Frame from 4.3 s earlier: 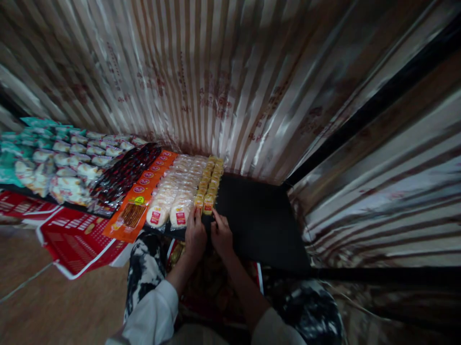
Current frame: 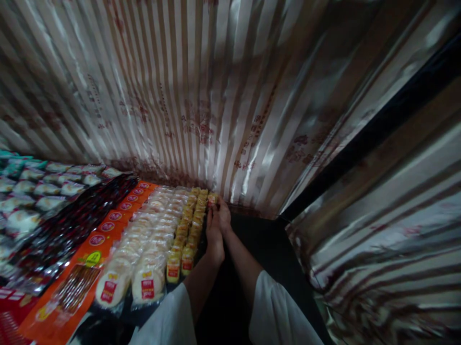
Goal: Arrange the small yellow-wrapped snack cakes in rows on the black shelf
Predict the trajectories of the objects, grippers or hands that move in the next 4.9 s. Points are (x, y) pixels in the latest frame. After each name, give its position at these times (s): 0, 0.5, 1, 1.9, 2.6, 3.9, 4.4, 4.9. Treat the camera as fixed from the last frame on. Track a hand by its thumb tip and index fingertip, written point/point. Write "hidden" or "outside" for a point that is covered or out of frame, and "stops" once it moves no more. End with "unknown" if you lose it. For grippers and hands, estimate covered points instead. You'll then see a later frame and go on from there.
yellow-wrapped snack cake: hidden hidden hidden hidden hidden outside (220, 283) (216, 220)
right hand: (213, 205)/(214, 196) (213, 204)/(213, 200) (218, 211)/(221, 203) outside/(218, 334) outside/(201, 325) outside/(213, 338) (221, 295)/(223, 278) (217, 225)/(217, 217)

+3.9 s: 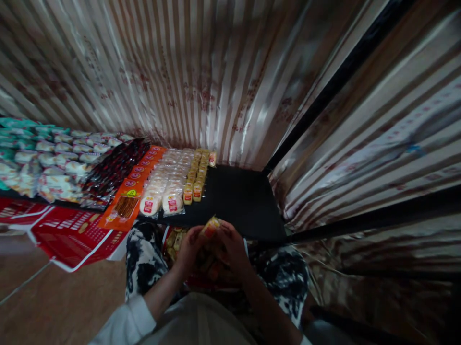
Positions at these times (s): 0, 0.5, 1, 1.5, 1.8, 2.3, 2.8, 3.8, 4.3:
yellow-wrapped snack cake: (210, 228) (221, 201) (219, 169) (214, 159) stops
left hand: (206, 235)/(205, 228) (215, 209)/(215, 202) (220, 178)/(219, 173) (217, 168)/(215, 164) (216, 167)/(215, 164) (217, 168)/(216, 165) (221, 195)/(223, 190) (215, 255)/(217, 249) (213, 243)/(215, 239)
right hand: (217, 228)/(218, 222) (222, 203)/(224, 198) (219, 173)/(219, 168) (216, 165)/(216, 159) (216, 164)/(216, 163) (217, 166)/(218, 163) (222, 192)/(219, 187) (225, 256)/(218, 245) (220, 250)/(219, 245)

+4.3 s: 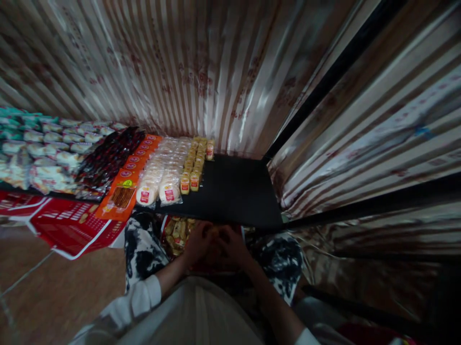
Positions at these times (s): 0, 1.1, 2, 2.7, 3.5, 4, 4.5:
yellow-wrapped snack cake: (214, 235) (216, 172) (211, 155) stops
left hand: (211, 231)/(213, 227) (216, 182)/(215, 175) (214, 163)/(211, 159) (215, 170)/(214, 168) (213, 228)/(219, 230) (216, 237)/(219, 229) (215, 236)/(218, 228)
right hand: (218, 238)/(217, 233) (218, 178)/(219, 173) (213, 159)/(213, 155) (217, 171)/(216, 165) (220, 231)/(213, 225) (221, 236)/(218, 228) (220, 232)/(222, 225)

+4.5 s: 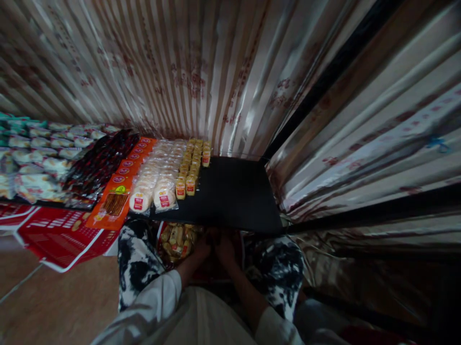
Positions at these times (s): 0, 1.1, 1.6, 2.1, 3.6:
yellow-wrapped snack cake: hidden (213, 214) (211, 184) (207, 162) (205, 164)
left hand: (212, 240)/(216, 232) (204, 232)/(211, 222) (208, 200)/(209, 188) (211, 175)/(210, 168) (209, 192)/(213, 186)
right hand: (218, 236)/(219, 229) (216, 224)/(217, 213) (213, 190)/(214, 182) unknown

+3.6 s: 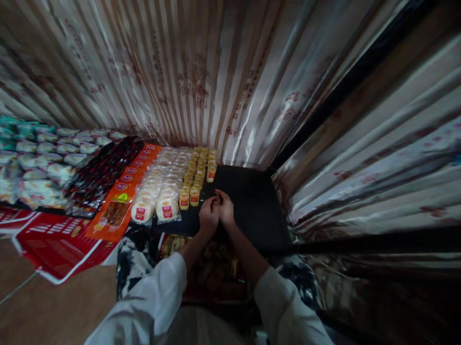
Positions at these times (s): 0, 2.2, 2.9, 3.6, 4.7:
yellow-wrapped snack cake: hidden hidden (205, 259) (212, 223) (211, 178)
left hand: (214, 204)/(218, 198) (188, 231)/(194, 232) (203, 267)/(204, 252) (210, 230)/(210, 221) (214, 194)/(212, 185)
right hand: (217, 198)/(214, 192) (204, 242)/(199, 240) (211, 257)/(209, 242) (213, 228)/(214, 219) (213, 182)/(214, 173)

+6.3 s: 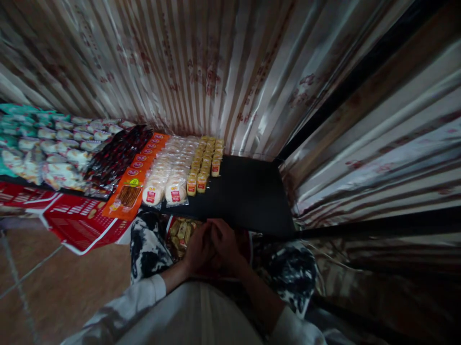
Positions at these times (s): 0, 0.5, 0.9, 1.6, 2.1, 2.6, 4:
yellow-wrapped snack cake: hidden hidden hidden (214, 232) (215, 222) (220, 193) (215, 172)
left hand: (208, 236)/(213, 225) (216, 239)/(223, 233) (214, 233)/(216, 228) (209, 238)/(210, 231) (208, 230)/(211, 219) (214, 211)/(216, 200) (218, 188)/(218, 179)
right hand: (213, 227)/(206, 222) (219, 239)/(215, 231) (219, 234)/(216, 231) (215, 239)/(213, 232) (217, 230)/(216, 223) (223, 198)/(224, 193) (218, 179)/(218, 171)

